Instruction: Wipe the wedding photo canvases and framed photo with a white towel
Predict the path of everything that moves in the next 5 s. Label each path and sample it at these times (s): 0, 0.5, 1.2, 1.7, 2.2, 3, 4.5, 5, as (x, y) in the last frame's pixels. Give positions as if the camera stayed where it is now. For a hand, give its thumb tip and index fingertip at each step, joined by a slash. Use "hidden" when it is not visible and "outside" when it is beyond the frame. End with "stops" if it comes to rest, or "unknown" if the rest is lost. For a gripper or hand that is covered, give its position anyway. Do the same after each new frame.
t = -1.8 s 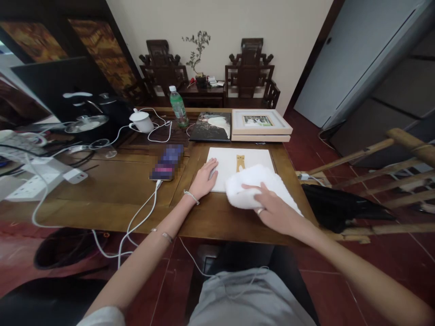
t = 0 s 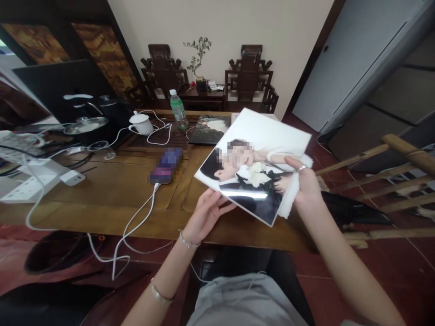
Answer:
white towel: (294, 187) (309, 150) (271, 174) stops
white couple portrait canvas: (254, 166) (208, 161) (194, 127) (205, 115) (208, 109) (198, 105) (211, 132) (211, 130)
dark bridal gown canvas: (209, 129) (209, 129) (209, 129) (209, 129) (200, 137) (183, 155) (207, 183) (207, 181)
left hand: (222, 191)/(228, 186) (195, 185)/(195, 176) (193, 134)/(192, 129) (223, 145)/(219, 140) unknown
right hand: (279, 158)/(268, 161) (305, 151)/(300, 152) (228, 165)/(224, 152) (229, 125)/(218, 119) (235, 123)/(223, 111) (227, 118)/(214, 108) (219, 146)/(215, 140) (219, 144)/(214, 138)

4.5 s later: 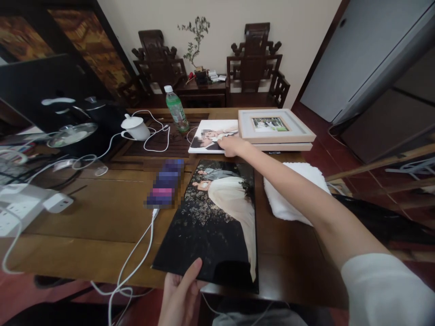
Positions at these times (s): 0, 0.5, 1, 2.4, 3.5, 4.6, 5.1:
white towel: (296, 192) (296, 192) (299, 191) hidden (301, 200) (293, 181) (288, 168)
dark bridal gown canvas: (217, 213) (216, 211) (214, 210) (254, 198) (250, 188) stops
left hand: (203, 257)/(191, 242) (202, 255)/(191, 242) (204, 254)/(191, 247) (218, 197)/(216, 188) (218, 178)/(207, 173) (226, 188)/(222, 176) (225, 187)/(222, 171)
right hand: (226, 152)/(221, 145) (227, 153)/(220, 144) (287, 226)/(278, 216) unknown

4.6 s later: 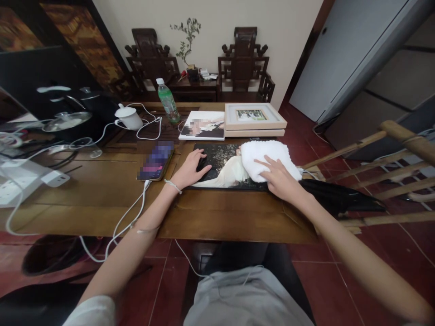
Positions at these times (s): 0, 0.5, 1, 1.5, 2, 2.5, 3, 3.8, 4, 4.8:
white towel: (268, 160) (265, 150) (273, 180) (261, 143) (272, 188) (261, 145) (270, 186) (260, 177) (259, 184) (251, 181)
right hand: (275, 181)/(258, 180) (269, 167)/(252, 163) (279, 202)/(264, 204) (264, 156)/(250, 153) (280, 212)/(265, 214) (262, 159)/(248, 154) (273, 211)/(258, 212) (263, 199)/(247, 198) (261, 209)/(244, 208) (250, 203)/(234, 203)

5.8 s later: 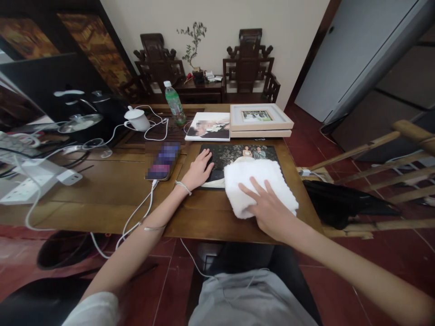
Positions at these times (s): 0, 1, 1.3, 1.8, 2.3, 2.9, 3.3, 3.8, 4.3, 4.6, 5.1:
white towel: (258, 186) (253, 182) (242, 152) (250, 176) (242, 147) (252, 186) (237, 153) (251, 172) (221, 143) (243, 144) (277, 181)
right hand: (260, 210)/(244, 210) (254, 204)/(238, 204) (243, 168)/(227, 166) (249, 197)/(234, 196) (241, 160)/(228, 157) (255, 209)/(238, 210) (230, 167)/(217, 162) (256, 193)/(236, 190) (217, 151)/(205, 147) (243, 154)/(230, 151) (285, 205)/(268, 207)

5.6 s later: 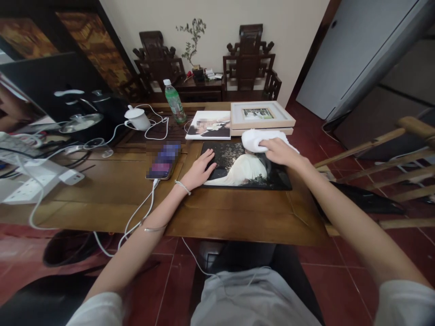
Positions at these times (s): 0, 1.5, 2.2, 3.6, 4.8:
white towel: (265, 141) (262, 178) (248, 141) (246, 179) (246, 179)
right hand: (270, 152)/(257, 152) (267, 202)/(248, 201) (249, 152)/(236, 152) (245, 200)/(230, 200) (248, 199)/(231, 198)

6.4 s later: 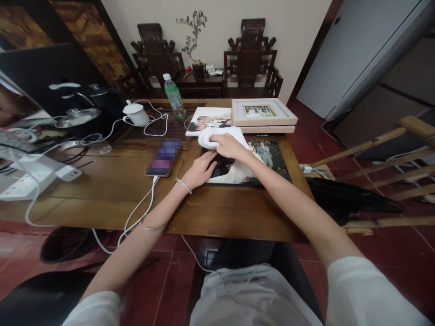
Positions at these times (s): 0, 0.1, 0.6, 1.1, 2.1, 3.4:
white towel: (223, 139) (230, 139) (280, 163) (275, 152) (272, 147) (272, 142)
right hand: (221, 147)/(208, 142) (229, 148)/(216, 143) (284, 183)/(267, 180) (278, 167)/(264, 165) (275, 160)/(261, 159) (275, 154)/(262, 153)

